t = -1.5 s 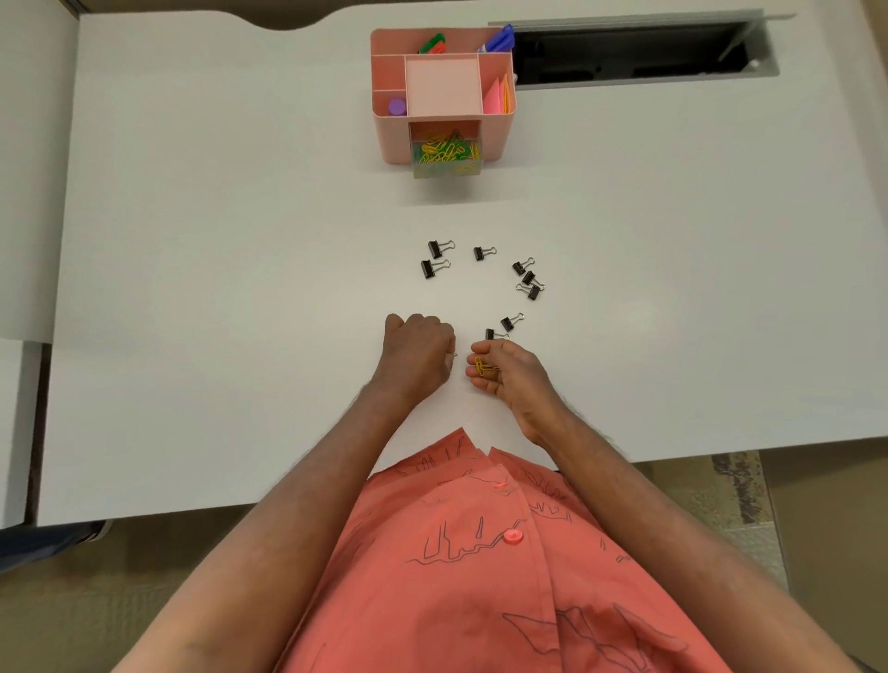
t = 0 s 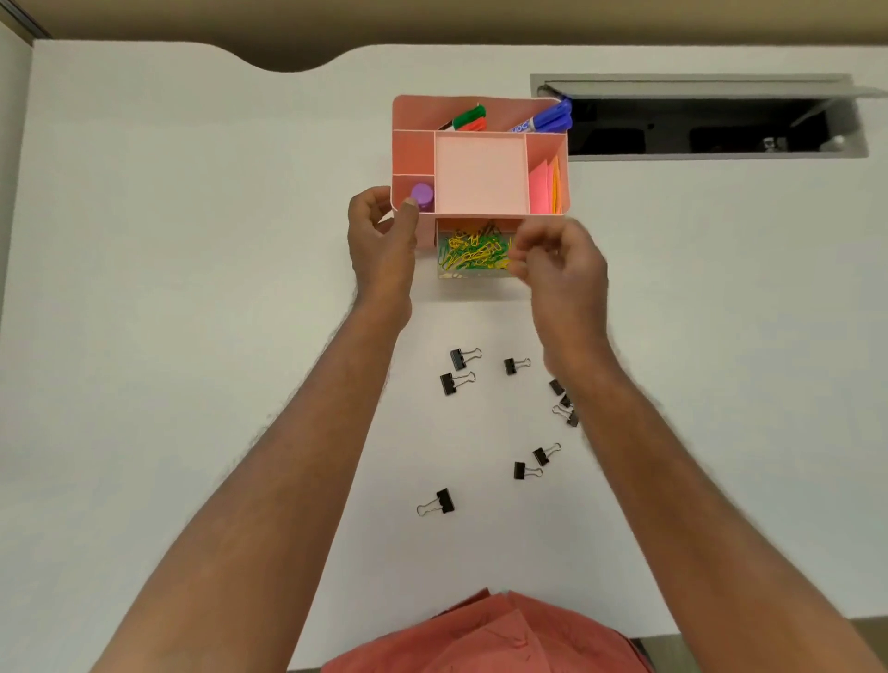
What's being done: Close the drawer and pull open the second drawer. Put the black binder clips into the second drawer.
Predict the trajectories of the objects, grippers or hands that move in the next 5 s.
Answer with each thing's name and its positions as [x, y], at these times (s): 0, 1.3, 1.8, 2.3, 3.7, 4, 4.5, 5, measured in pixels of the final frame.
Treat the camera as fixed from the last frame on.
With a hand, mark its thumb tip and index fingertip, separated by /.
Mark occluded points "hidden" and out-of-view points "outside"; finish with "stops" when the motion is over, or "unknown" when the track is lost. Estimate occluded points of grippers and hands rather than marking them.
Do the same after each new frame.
clear drawer with paper clips: [479, 250] [475, 226] stops
second clear plastic drawer: hidden [456, 241] [465, 246] [476, 271] stops
black binder clip: [451, 382] [451, 382] [451, 382] [451, 382] [454, 392] [451, 394] [449, 326] [441, 258]
black binder clip: [542, 455] [542, 455] [542, 455] [542, 455] [521, 409] [517, 412] [519, 284] [487, 258]
black binder clip: [443, 501] [443, 501] [443, 501] [443, 501] [455, 407] hidden hidden hidden
left hand: [412, 201]/[396, 194] [411, 200]/[392, 194] [412, 199]/[394, 192] [411, 275]/[396, 265] [463, 412]/[451, 392] [450, 410]/[453, 401] [465, 341]/[451, 332] [453, 265]/[449, 255]
right hand: [530, 264]/[522, 245] [470, 292]/[472, 237] [475, 303]/[478, 252] [525, 340]/[522, 296] [512, 420]/[522, 410] [521, 426]/[513, 420] [519, 297]/[505, 289] [503, 262]/[483, 256]

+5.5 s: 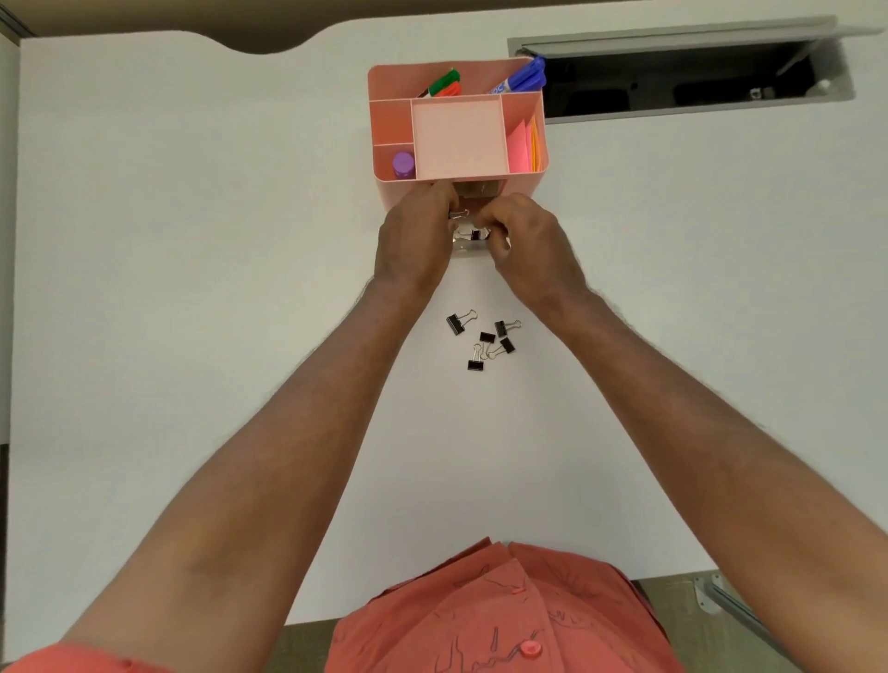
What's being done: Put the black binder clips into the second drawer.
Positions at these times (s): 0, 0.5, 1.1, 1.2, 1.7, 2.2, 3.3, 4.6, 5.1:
black binder clip: [458, 323] [458, 323] hidden hidden hidden hidden [468, 227] hidden hidden
black binder clip: [455, 219] [438, 233] [438, 233] [438, 233] [438, 233] [438, 233] hidden hidden hidden
black binder clip: [502, 329] [502, 329] [510, 339] [514, 343] [497, 285] [477, 217] hidden hidden hidden
left hand: [441, 224]/[449, 211] [474, 296]/[467, 271] [476, 367]/[471, 350] [474, 365]/[468, 354] [461, 366]/[465, 339] [452, 371]/[463, 338] [436, 230]/[459, 217] [448, 246]/[451, 220] [427, 213]/[424, 207]
right hand: [500, 229]/[481, 227] [516, 342]/[507, 292] [506, 353]/[502, 333] [508, 353]/[507, 340] [526, 343]/[516, 337] [488, 225]/[463, 222] [490, 371]/[478, 365] [497, 221]/[476, 210] [497, 253]/[493, 240]

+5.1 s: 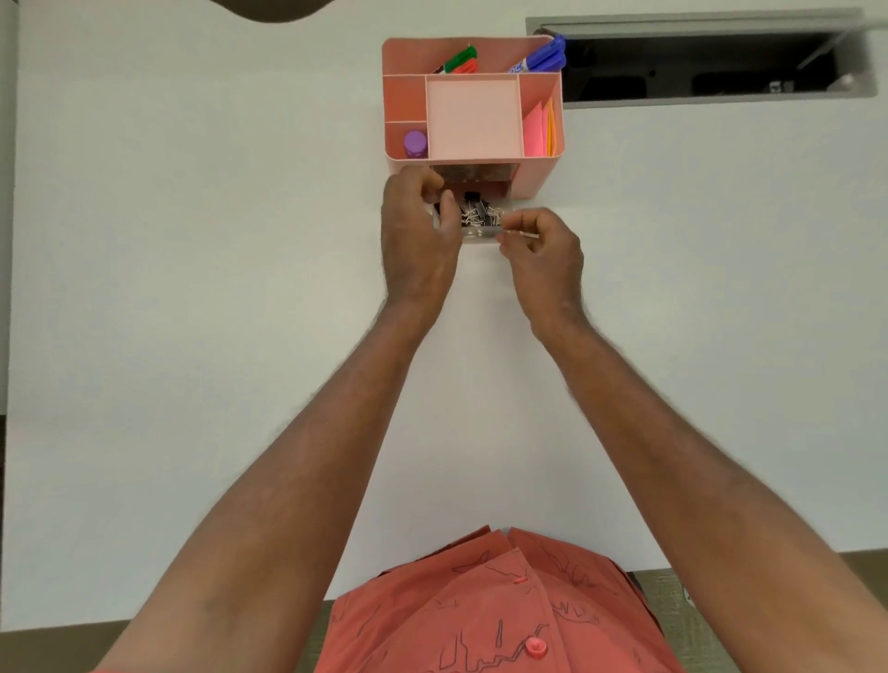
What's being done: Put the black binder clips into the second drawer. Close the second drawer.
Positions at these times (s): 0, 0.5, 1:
second clear plastic drawer: [476, 223] [471, 217] [470, 192]
left hand: [439, 194]/[435, 187] [416, 152]/[392, 144] [416, 148]/[388, 143]
right hand: [508, 238]/[504, 225] [527, 216]/[486, 237] [529, 182]/[481, 204]

